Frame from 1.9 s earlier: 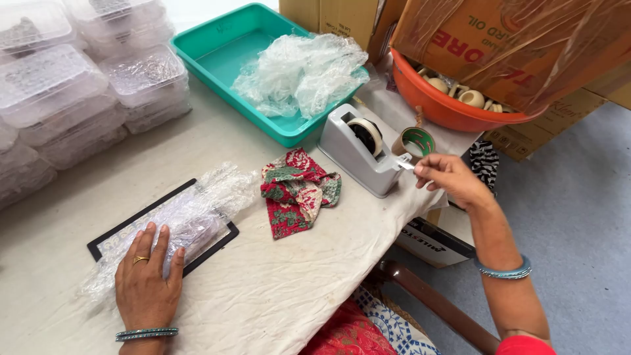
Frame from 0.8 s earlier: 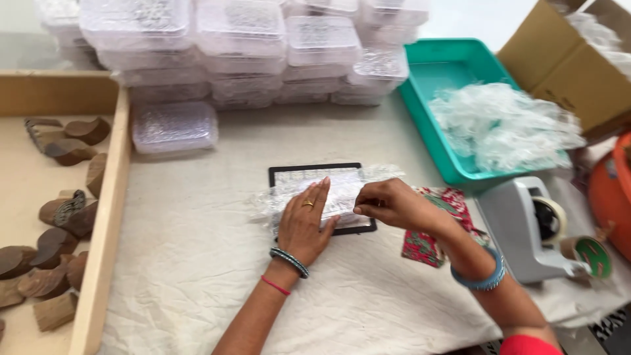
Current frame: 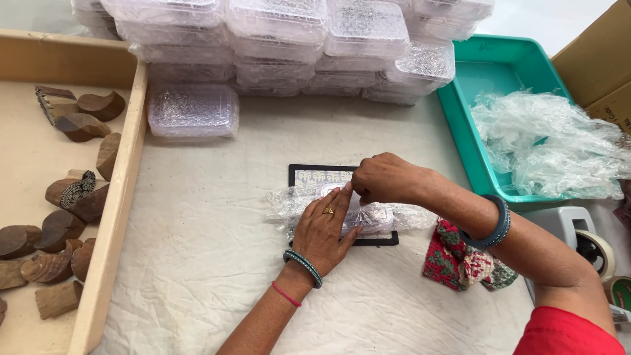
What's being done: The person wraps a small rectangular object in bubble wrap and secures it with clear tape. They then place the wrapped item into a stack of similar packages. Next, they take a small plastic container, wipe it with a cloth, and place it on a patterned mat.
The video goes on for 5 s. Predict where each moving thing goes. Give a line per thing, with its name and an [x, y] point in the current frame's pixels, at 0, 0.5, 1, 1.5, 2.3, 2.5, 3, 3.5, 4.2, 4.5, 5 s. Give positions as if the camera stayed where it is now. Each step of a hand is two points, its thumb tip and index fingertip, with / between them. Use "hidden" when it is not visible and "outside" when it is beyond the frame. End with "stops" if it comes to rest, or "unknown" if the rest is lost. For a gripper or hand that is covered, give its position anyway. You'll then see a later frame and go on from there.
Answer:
left hand: [360, 227]/[347, 183] [361, 227]/[363, 199] [361, 225]/[362, 202] [362, 227]/[362, 197] [306, 209]/[287, 171] [301, 208]/[298, 198] [303, 195]/[292, 178] [300, 210]/[303, 191] [302, 198]/[296, 186] [308, 193]/[307, 187] [319, 178]/[316, 173]
right hand: [364, 202]/[373, 194] [370, 195]/[368, 189] [367, 189]/[372, 182] [380, 176]/[383, 167] [320, 206]/[320, 181] [325, 203]/[323, 192] [321, 223]/[322, 195] [321, 208]/[320, 187] [332, 215]/[326, 190] [329, 220]/[321, 205] [361, 199]/[357, 181]

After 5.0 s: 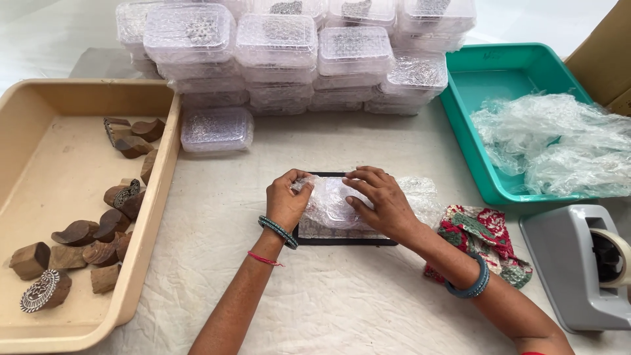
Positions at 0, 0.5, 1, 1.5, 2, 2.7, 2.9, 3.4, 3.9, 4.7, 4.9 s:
small plastic box in bubble wrap: [341, 203] [348, 201] [348, 205] [348, 203] [345, 203] [351, 206] [350, 205] [356, 203] [359, 207] [354, 205] [355, 202]
left hand: [312, 182]/[311, 179] [327, 171]/[323, 175] [336, 186]/[331, 168] [334, 208]/[331, 183] [340, 207]/[332, 185] [341, 211]/[342, 189] [341, 212]/[341, 191] [339, 206]/[342, 195] [341, 213]/[342, 198] [339, 207]/[338, 195] [338, 205]/[338, 192]
right hand: [349, 200]/[345, 184] [347, 202]/[347, 185] [349, 201]/[347, 196] [350, 200]/[348, 195] [349, 214]/[338, 195] [371, 203]/[360, 188] [359, 219]/[350, 196] [379, 210]/[375, 196] outside outside outside

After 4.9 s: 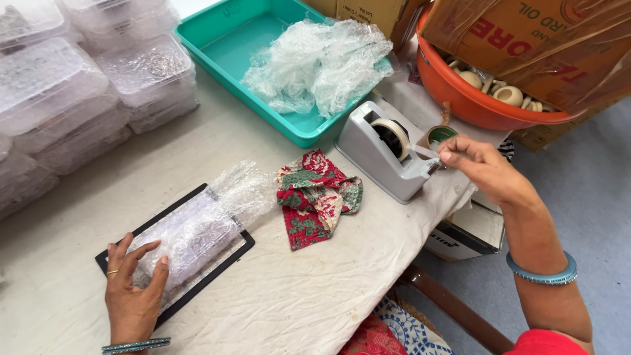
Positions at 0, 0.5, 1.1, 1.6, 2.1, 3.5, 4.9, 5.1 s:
small plastic box in bubble wrap: [185, 242] [186, 243] [187, 235] [184, 241] [184, 240] [193, 229] stops
strip of clear tape: [426, 152] [440, 182] [311, 196] [164, 246] [179, 236] hidden hidden hidden
left hand: [168, 260]/[159, 247] [168, 262]/[160, 250] [170, 251]/[159, 238] [170, 257]/[160, 242] [172, 255]/[162, 239] [236, 216]/[223, 189] [231, 201]/[222, 187] [231, 201]/[220, 185]
right hand: [444, 156]/[437, 157] [445, 184]/[441, 189] [323, 200]/[321, 192] [162, 245]/[176, 230] [181, 235]/[193, 203] [238, 208]/[229, 194] [242, 187]/[247, 142] [241, 186]/[247, 174]

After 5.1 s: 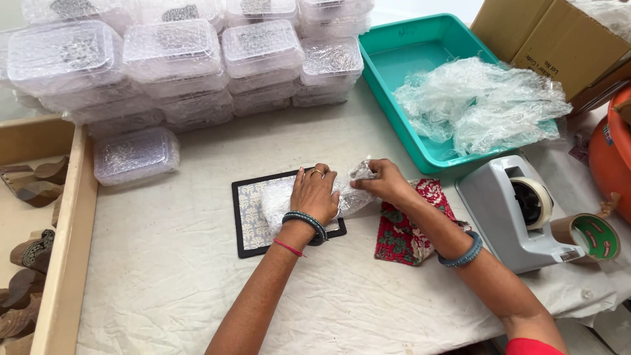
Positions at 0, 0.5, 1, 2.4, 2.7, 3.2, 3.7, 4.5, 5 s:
small plastic box in bubble wrap: [301, 202] [301, 206] [297, 204] [291, 207] [291, 207] [290, 210] [292, 210] [292, 213] [300, 214]
left hand: [338, 194]/[335, 176] [346, 224]/[337, 199] [345, 238]/[332, 200] [314, 237]/[302, 211] [313, 233]/[299, 211] [312, 233]/[300, 211] [311, 234]/[299, 212] [317, 241]/[299, 204] [314, 231]/[300, 204]
right hand: [351, 185]/[358, 177] [354, 185]/[362, 179] [324, 180]/[332, 175] [314, 211]/[300, 191] [312, 208]/[300, 188] [306, 204]/[290, 190] [323, 203]/[309, 190] [318, 227]/[307, 207] [500, 235]/[498, 217]

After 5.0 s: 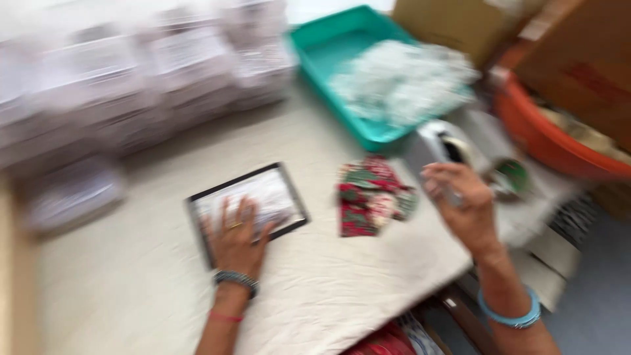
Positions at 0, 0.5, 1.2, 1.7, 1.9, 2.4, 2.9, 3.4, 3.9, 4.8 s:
small plastic box in bubble wrap: [254, 211] [253, 207] [251, 208] [250, 211] [249, 209] [244, 211] [237, 213] [238, 211] [237, 212] [240, 207]
strip of clear tape: hidden [488, 186] [504, 177] [493, 208] [504, 201] [333, 214] [240, 201] [237, 198] [235, 194] hidden
left hand: [271, 224]/[252, 202] [263, 229]/[248, 207] [260, 231]/[248, 209] [259, 231]/[246, 209] [259, 230]/[245, 207] [257, 227]/[244, 204] [253, 228]/[239, 206] [254, 228]/[241, 206] [253, 227]/[242, 207] [259, 225]/[246, 204]
right hand: [431, 187]/[427, 172] [497, 183]/[490, 182] [519, 182]/[512, 183] [497, 212]/[491, 217] [511, 216]/[511, 212] [339, 218]/[339, 207] [241, 201]/[247, 189] [241, 195]/[241, 186] [236, 196]/[233, 186] [282, 168]/[292, 162]

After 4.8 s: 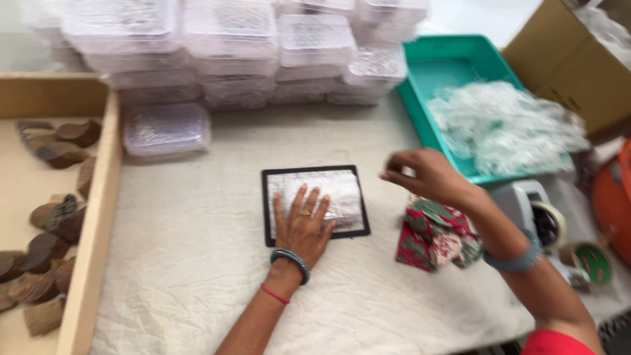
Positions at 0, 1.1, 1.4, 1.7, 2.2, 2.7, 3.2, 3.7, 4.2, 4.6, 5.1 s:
small plastic box in bubble wrap: [321, 199] [331, 204] [332, 210] [336, 207] [325, 195] [325, 196] [337, 191] [327, 191] [328, 190] stops
strip of clear tape: hidden hidden hidden [579, 269] [599, 259] [585, 302] [459, 243] [342, 189] [337, 195] stops
left hand: [333, 223]/[328, 199] [331, 214]/[331, 201] [330, 212]/[325, 209] [333, 211]/[328, 203] [320, 225]/[321, 194] [321, 228]/[321, 196] [332, 221]/[330, 191] stops
right hand: [382, 178]/[390, 175] [476, 211]/[468, 191] [626, 276]/[623, 271] [590, 269]/[577, 266] [615, 265]/[606, 269] [592, 307]/[584, 309] [544, 280]/[536, 279] [346, 183]/[349, 191] [340, 189]/[345, 199] [337, 187]/[342, 197] [338, 195]/[359, 211]

